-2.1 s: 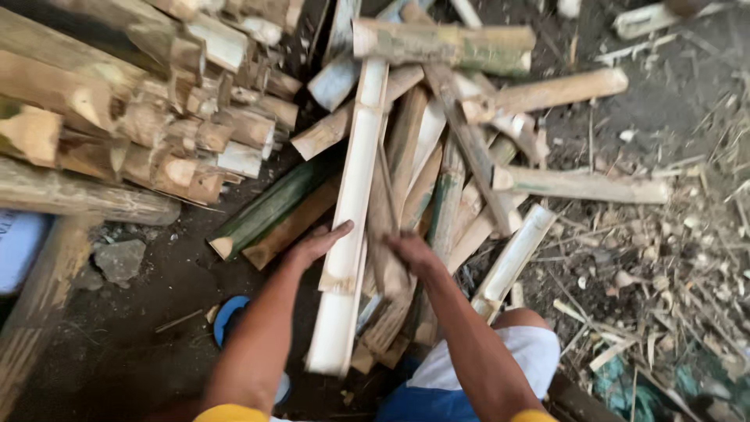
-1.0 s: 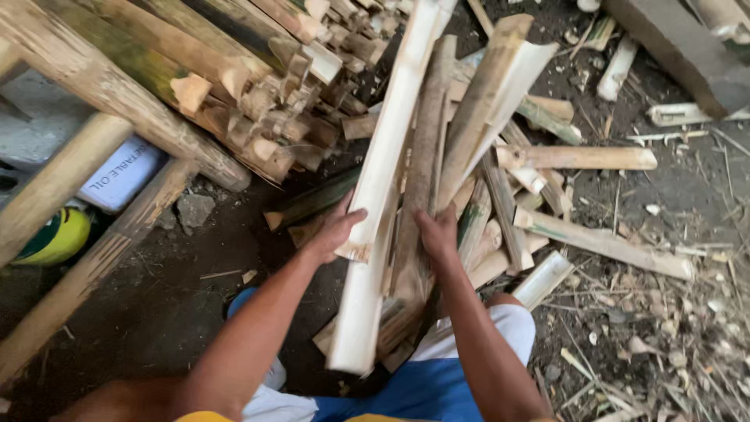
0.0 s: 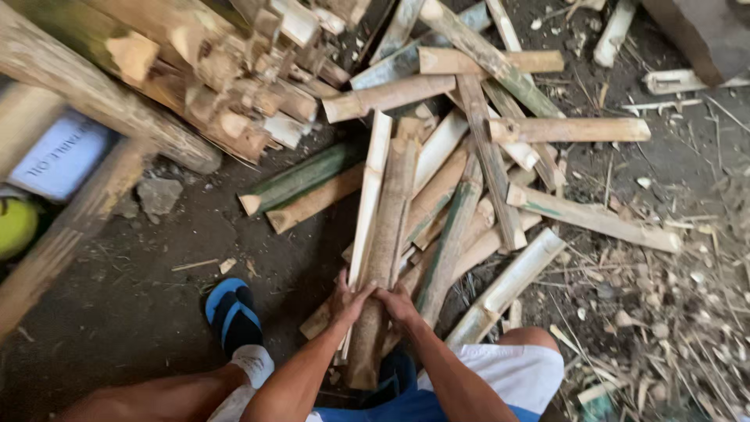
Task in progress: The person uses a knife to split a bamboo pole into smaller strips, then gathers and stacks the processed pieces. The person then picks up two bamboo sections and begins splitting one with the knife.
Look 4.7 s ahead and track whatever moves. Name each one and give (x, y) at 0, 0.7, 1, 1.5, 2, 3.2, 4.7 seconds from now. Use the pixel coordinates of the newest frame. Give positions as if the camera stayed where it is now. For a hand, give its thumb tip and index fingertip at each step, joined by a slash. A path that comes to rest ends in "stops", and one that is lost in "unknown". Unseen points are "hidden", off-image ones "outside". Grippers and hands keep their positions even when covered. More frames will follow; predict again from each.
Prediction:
bundle of white and brown bamboo splits: (382, 240) (354, 35) outside outside outside outside outside
bundle of green bamboo splits: (305, 178) (305, 178) (305, 178) (305, 178) (305, 178) (305, 178) (345, 178)
left hand: (372, 282)/(348, 266) (365, 116)/(319, 80) (258, 44)/(211, 31) outside outside (367, 135)/(373, 127) (304, 180)/(300, 188)
right hand: (375, 289)/(387, 288) (381, 131)/(389, 84) (282, 50)/outside outside outside (387, 161)/(392, 165) (315, 204)/(333, 213)

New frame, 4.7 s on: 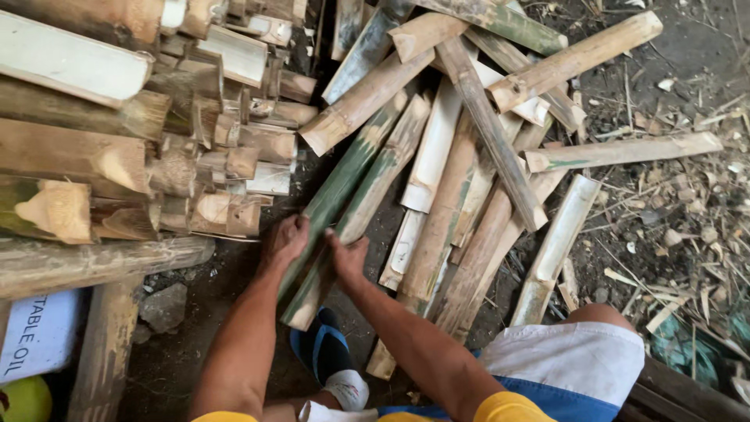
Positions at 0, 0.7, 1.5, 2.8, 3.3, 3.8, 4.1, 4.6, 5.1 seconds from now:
bundle of green bamboo splits: (352, 199) (338, 211) (162, 42) outside stops
bundle of grey-brown and pale bamboo splits: (443, 182) (443, 182) (443, 182) (443, 182) (434, 182) (438, 175) (436, 175) (412, 193) (415, 201)
left hand: (306, 213)/(302, 219) (333, 217)/(315, 199) (196, 71)/(149, 92) (404, 174)/(397, 148) (416, 205)/(393, 187) (412, 217)/(388, 193) (406, 192)/(388, 177) (365, 268)/(362, 255) (387, 251)/(379, 250)
right hand: (328, 235)/(348, 234) (347, 223)/(335, 215) (266, 168)/(253, 56) (433, 221)/(441, 214) (455, 267)/(489, 257) (489, 224)/(521, 206) (423, 283)/(448, 267) (394, 283)/(405, 270) (424, 251)/(405, 253)

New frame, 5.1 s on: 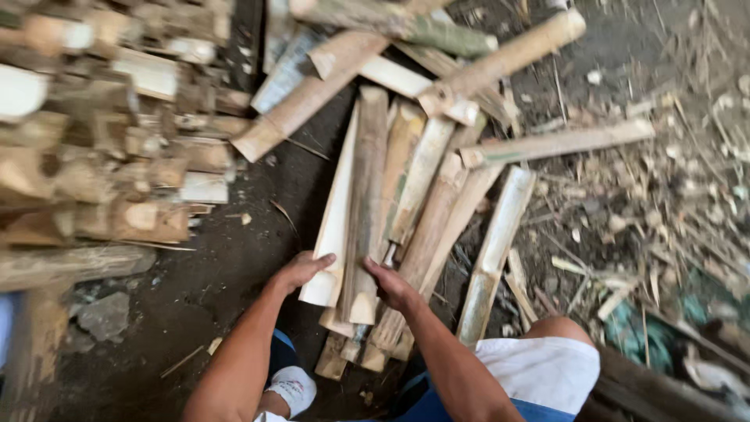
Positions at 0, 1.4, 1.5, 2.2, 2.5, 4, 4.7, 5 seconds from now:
bundle of grey-brown and pale bamboo splits: (357, 205) outside outside outside outside stops
bundle of cream and tan bamboo splits: (428, 229) (428, 229) (428, 229) (428, 229) (428, 229) (415, 231) (407, 233) (394, 260)
left hand: (335, 255)/(333, 257) outside outside (14, 128)/outside (267, 138)/(258, 118) (400, 223)/(390, 216) (373, 246)/(368, 236) (358, 302)/(346, 278)
right hand: (367, 252)/(354, 256) outside outside (103, 80)/(107, 67) (334, 191)/(342, 196) (426, 227)/(435, 230) (408, 236)/(418, 245) (381, 299)/(399, 300)

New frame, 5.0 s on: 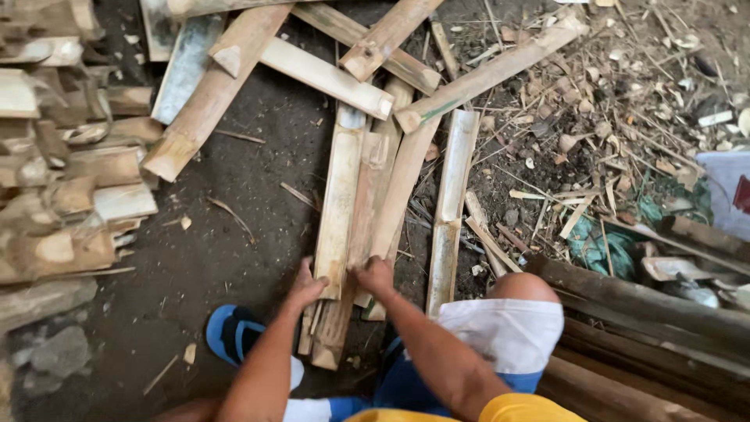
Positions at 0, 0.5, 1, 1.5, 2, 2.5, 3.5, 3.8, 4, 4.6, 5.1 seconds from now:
bundle of cream and tan bamboo splits: (354, 229) (346, 232) (346, 309) (333, 331) (249, 211) hidden outside outside outside hidden hidden
left hand: (328, 277)/(312, 256) (323, 265)/(324, 264) (339, 292)/(331, 253) (342, 329)/(362, 338) (296, 304)/(277, 265) outside outside outside outside (415, 226)/(412, 215) (405, 160)/(403, 125)
right hand: (351, 269)/(370, 265) (351, 259)/(353, 256) (375, 264)/(363, 274) (371, 322)/(351, 349) (348, 270)/(359, 255) outside outside outside (76, 20)/(119, 26) (455, 249)/(465, 254) (437, 263)/(454, 253)

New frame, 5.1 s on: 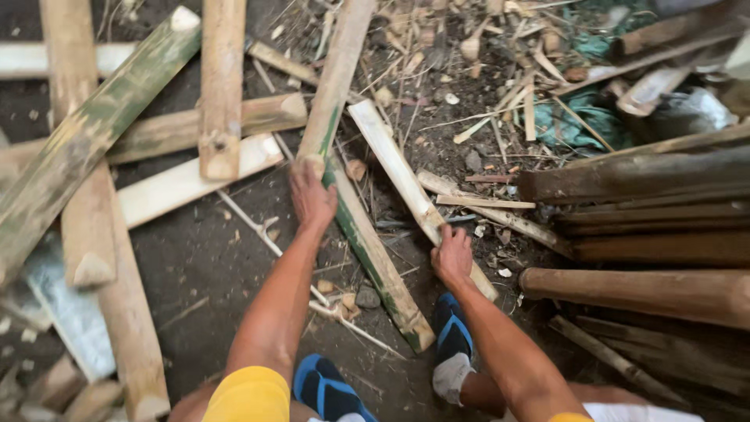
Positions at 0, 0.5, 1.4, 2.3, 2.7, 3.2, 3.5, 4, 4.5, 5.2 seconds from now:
bundle of green-streaked bamboo splits: (375, 211) (365, 193) (350, 135) (250, 45) (261, 56) (265, 67) (263, 64) (264, 238) (244, 295) outside
mottled green bamboo half: (88, 141) (88, 141) (88, 141) (89, 158) (111, 64) (213, 29) (204, 28) hidden hidden hidden
left hand: (333, 188)/(304, 162) (376, 284)/(375, 275) (321, 219)/(322, 217) (131, 197)/(58, 169) (169, 162)/(99, 153) (255, 129)/(219, 124) (257, 126)/(245, 126) (207, 251)/(271, 232) (232, 306)/(293, 288) unknown
right hand: (437, 249)/(443, 228) (386, 264)/(402, 244) (332, 200)/(347, 187) (248, 130)/(277, 120) (257, 137)/(274, 123) (259, 125)/(280, 125) (269, 121)/(283, 114) (257, 229)/(296, 246) (246, 277)/(281, 306) outside

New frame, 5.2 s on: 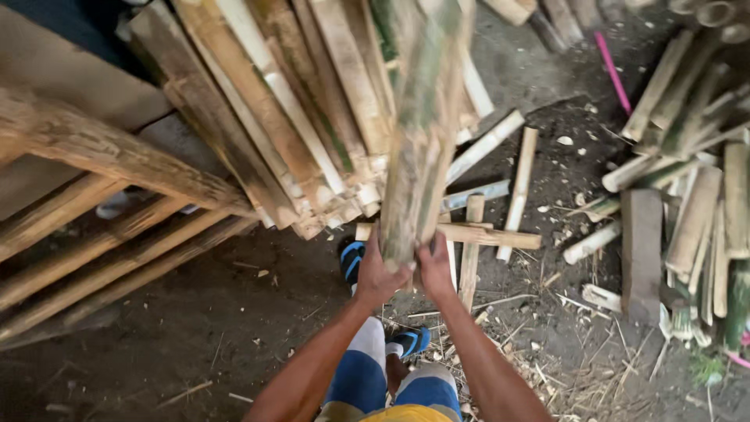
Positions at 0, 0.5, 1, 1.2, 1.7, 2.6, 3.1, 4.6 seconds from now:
bundle of green-streaked bamboo splits: (422, 135) (306, 99) (309, 110) (309, 110) hidden hidden hidden hidden
bundle of tan bamboo splits: (469, 234) (469, 234) (469, 234) (469, 234) (469, 234) (439, 220) (444, 221) (495, 210)
left hand: (408, 267)/(375, 222) (343, 179)/(307, 161) (344, 184)/(324, 165) (372, 216)/(358, 201) (449, 274)/(449, 256) (400, 242)/(400, 203) (432, 256)/(421, 233) (460, 234)/(453, 218)
right hand: (418, 245)/(422, 233) (347, 171)/(351, 144) (362, 192)/(369, 175) (405, 248)/(408, 245) (480, 279)/(478, 284) (452, 249)/(473, 248) (435, 252)/(454, 249) (507, 208)/(516, 210)

